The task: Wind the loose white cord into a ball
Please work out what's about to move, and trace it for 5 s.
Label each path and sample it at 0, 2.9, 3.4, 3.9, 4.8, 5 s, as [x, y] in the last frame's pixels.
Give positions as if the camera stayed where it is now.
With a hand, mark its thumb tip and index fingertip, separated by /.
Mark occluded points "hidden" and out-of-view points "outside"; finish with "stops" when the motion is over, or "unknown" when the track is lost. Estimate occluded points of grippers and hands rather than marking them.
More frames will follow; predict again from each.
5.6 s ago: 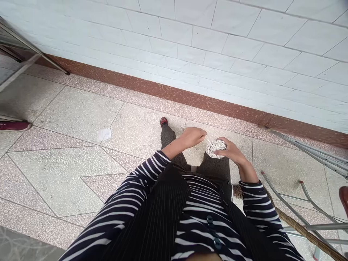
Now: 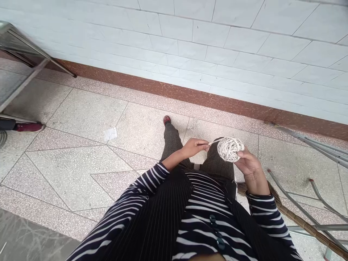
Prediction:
white cord ball: [231, 149] hidden hidden [288, 181] [213, 150] [210, 151]
left hand: [211, 147]/[208, 152] outside [207, 31]/[206, 37] [195, 76]/[200, 75] [204, 130]/[207, 133] [202, 122]/[205, 125]

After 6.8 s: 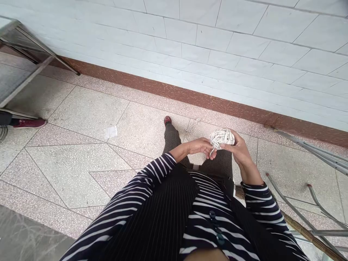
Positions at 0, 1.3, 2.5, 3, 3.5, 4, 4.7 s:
white cord ball: [222, 139] [260, 128] hidden outside outside [274, 128] [246, 125]
left hand: [217, 148]/[216, 153] [202, 132]/[203, 135] [193, 93]/[196, 93] unknown
right hand: [220, 146]/[224, 129] [249, 135]/[268, 120] unknown

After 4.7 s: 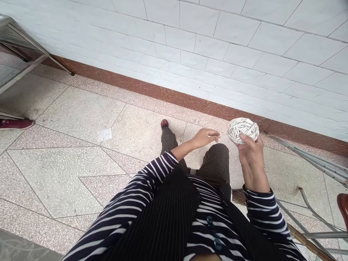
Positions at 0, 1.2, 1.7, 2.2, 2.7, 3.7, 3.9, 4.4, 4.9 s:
white cord ball: [243, 130] [230, 132] [234, 133] [241, 130] [246, 131] [205, 159] [205, 160] [209, 169] [211, 173]
left hand: [219, 138]/[219, 142] [223, 144]/[221, 143] [210, 143]/[211, 147] [212, 153]/[211, 157] [204, 151]/[205, 153] [204, 151]/[202, 153] [203, 151]/[204, 153] [197, 152]/[198, 155] [199, 161]/[201, 165]
right hand: [239, 134]/[247, 126] [227, 136]/[234, 127] [230, 137]/[238, 130] [235, 134]/[248, 126] [238, 136]/[250, 126] [204, 163]/[204, 152] [203, 163]/[204, 154] [209, 174]/[206, 160] [214, 182]/[210, 163]

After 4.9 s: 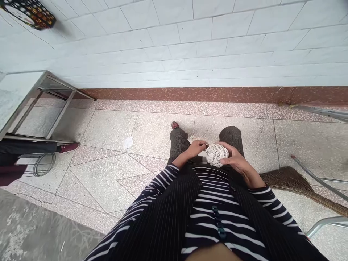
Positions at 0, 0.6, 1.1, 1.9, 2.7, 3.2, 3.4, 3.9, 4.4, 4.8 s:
white cord ball: [216, 154] [217, 149] [200, 138] [203, 148] [210, 139] [213, 131] [225, 127] [231, 129] [239, 131] [199, 140]
left hand: [207, 147]/[209, 150] [207, 156]/[205, 164] [190, 145]/[192, 150] [197, 142]/[199, 145] [200, 143]/[201, 150] [200, 137]/[200, 144] [198, 139]/[196, 145] [179, 95]/[180, 102] [204, 106]/[207, 105] [201, 141]/[204, 135]
right hand: [220, 162]/[215, 145] [219, 151]/[216, 138] [202, 138]/[199, 132] [206, 153]/[201, 139] [214, 144]/[211, 129] [221, 139]/[212, 118] [232, 133]/[223, 113] unknown

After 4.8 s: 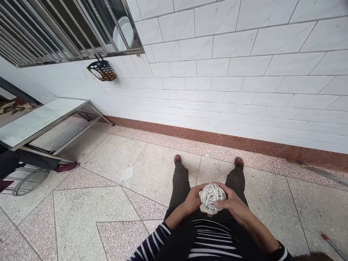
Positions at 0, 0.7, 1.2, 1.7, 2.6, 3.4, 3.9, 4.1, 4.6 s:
white cord ball: [213, 198] [217, 202] [228, 186] [228, 194] [313, 195] [241, 189] [222, 195] [220, 197] [236, 194]
left hand: [213, 197]/[216, 189] [218, 187]/[217, 190] [215, 194]/[215, 204] [212, 197]/[212, 203] [193, 157]/[193, 162] [207, 174]/[212, 169] [220, 191]/[221, 196] [218, 194]/[219, 198] [215, 192]/[218, 200]
right hand: [214, 205]/[210, 185] [221, 217]/[214, 186] [227, 196]/[229, 174] [233, 208]/[227, 178] [318, 213]/[325, 189] [243, 206]/[238, 173] [224, 208]/[220, 179] [223, 210]/[216, 181] [243, 209]/[232, 175]

